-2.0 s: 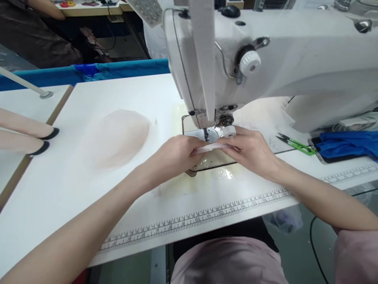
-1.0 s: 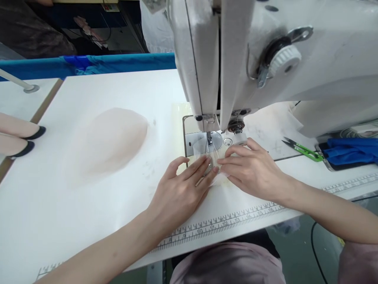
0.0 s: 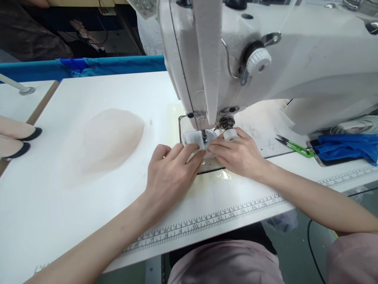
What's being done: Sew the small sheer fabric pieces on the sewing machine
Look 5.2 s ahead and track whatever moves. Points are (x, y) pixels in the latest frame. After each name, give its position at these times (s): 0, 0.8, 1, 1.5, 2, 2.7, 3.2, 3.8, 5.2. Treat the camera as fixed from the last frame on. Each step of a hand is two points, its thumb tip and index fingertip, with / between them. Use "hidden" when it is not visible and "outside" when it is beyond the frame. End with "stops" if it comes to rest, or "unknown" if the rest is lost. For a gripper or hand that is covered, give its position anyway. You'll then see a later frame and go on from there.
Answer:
left hand: (198, 158)/(205, 152) (205, 152)/(205, 157) (205, 162)/(210, 156) (202, 161)/(211, 153) (201, 155)/(209, 148) (200, 153)/(210, 147) (199, 150)/(208, 145) (198, 155)/(195, 154) (207, 163)/(209, 148)
right hand: (220, 147)/(210, 150) (216, 146)/(213, 149) (219, 153)/(213, 158) (217, 151)/(213, 156) (218, 148)/(211, 151) (218, 145)/(212, 148) (218, 144)/(211, 145) (221, 147)/(211, 152) (216, 148)/(213, 144)

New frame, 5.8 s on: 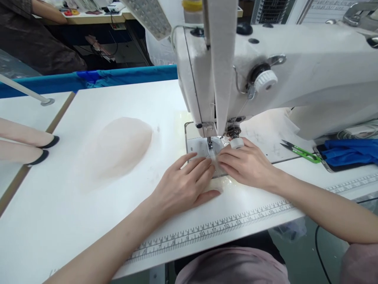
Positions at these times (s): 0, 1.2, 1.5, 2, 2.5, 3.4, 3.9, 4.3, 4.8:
small sheer fabric piece: (214, 160) (214, 159) (211, 154) (209, 154) (213, 156) (211, 154) (211, 151) (210, 147) (196, 160)
left hand: (216, 183)/(214, 167) (209, 173)/(214, 161) (206, 169)/(214, 157) (206, 153)/(214, 151) (205, 173)/(215, 164) (209, 174)/(213, 162) (209, 168)/(211, 154) (209, 160)/(210, 145) (223, 194)/(221, 183)
right hand: (222, 163)/(220, 161) (224, 161)/(221, 168) (223, 159)/(216, 162) (220, 156)/(219, 157) (225, 164)/(222, 171) (218, 166)/(216, 162) (218, 158)/(216, 155) (218, 157)/(215, 150) (223, 162)/(212, 161)

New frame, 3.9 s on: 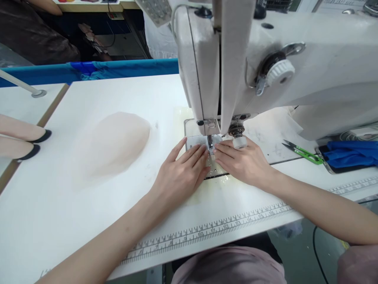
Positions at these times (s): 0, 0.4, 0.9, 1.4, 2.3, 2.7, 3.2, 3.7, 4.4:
small sheer fabric piece: (211, 150) (210, 145) (196, 159) (211, 176) (216, 172) (217, 172) (218, 190) (213, 187) (215, 184)
left hand: (209, 167)/(212, 153) (209, 159)/(210, 144) (223, 195)/(221, 183) (203, 166)/(191, 167) (201, 155)/(198, 167) (200, 155)/(197, 166) (217, 172)/(210, 168) (210, 171)/(206, 170) (205, 169)/(204, 174)
right hand: (218, 157)/(217, 154) (218, 156)/(215, 148) (224, 162)/(212, 160) (244, 152)/(226, 161) (233, 135)/(228, 153) (231, 141)/(227, 154) (213, 172)/(215, 174) (218, 170)/(216, 172) (219, 170)/(215, 165)

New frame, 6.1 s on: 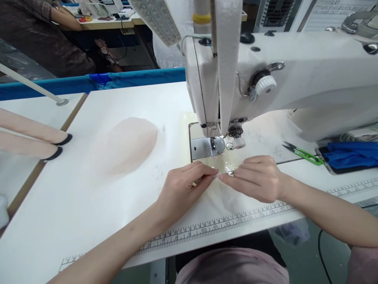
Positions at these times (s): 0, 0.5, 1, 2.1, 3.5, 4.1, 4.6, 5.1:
small sheer fabric piece: (220, 191) (222, 179) (223, 173) (219, 163) (220, 159) (219, 160) (215, 158) (215, 154)
left hand: (214, 175)/(218, 177) (214, 170)/(215, 166) (212, 171)/(220, 167) (215, 169)/(219, 158) (215, 154)/(219, 158) (213, 161)/(218, 164) (210, 170)/(219, 162) (210, 162)/(217, 154)
right hand: (230, 179)/(224, 186) (223, 161)/(219, 166) (227, 152)/(223, 155) (223, 154)/(224, 155) (222, 164)/(224, 155) (224, 158)/(223, 161) (228, 161)/(222, 166) (227, 154)/(222, 158)

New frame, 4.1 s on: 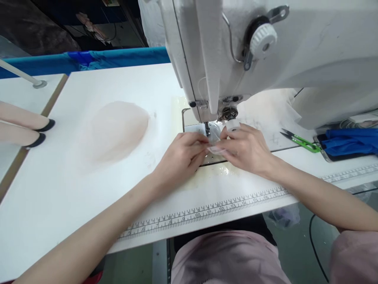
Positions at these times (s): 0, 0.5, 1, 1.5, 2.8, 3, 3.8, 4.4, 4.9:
small sheer fabric piece: (213, 147) (209, 145) (208, 141) (208, 139) (207, 135) (207, 134) (207, 140) stops
left hand: (206, 148)/(211, 151) (202, 158)/(212, 149) (203, 149)/(210, 141) (204, 152)/(208, 144) (202, 147)/(210, 139) (202, 147)/(210, 139) (193, 145)/(193, 138) (208, 152)/(211, 141) (211, 156)/(211, 141)
right hand: (218, 145)/(217, 149) (222, 148)/(216, 154) (221, 141)/(215, 145) (216, 147)/(213, 143) (216, 141)/(215, 141) (216, 141)/(214, 141) (230, 133)/(223, 137) (228, 143)/(214, 147) (226, 143)/(214, 142)

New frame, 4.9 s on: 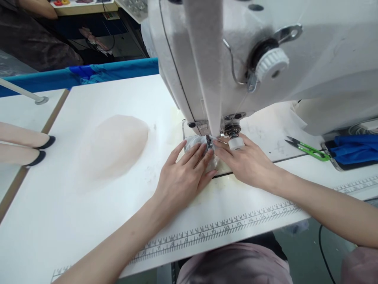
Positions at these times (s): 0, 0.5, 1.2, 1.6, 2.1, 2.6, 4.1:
left hand: (214, 170)/(214, 153) (214, 173)/(214, 154) (209, 174)/(212, 160) (208, 171)/(212, 158) (205, 172)/(215, 162) (206, 173)/(216, 162) (207, 164)/(210, 153)
right hand: (230, 155)/(217, 154) (227, 155)/(214, 154) (226, 162)/(213, 161) (228, 161)/(214, 159) (231, 153)/(217, 157) (231, 156)/(217, 160) (227, 151)/(214, 149)

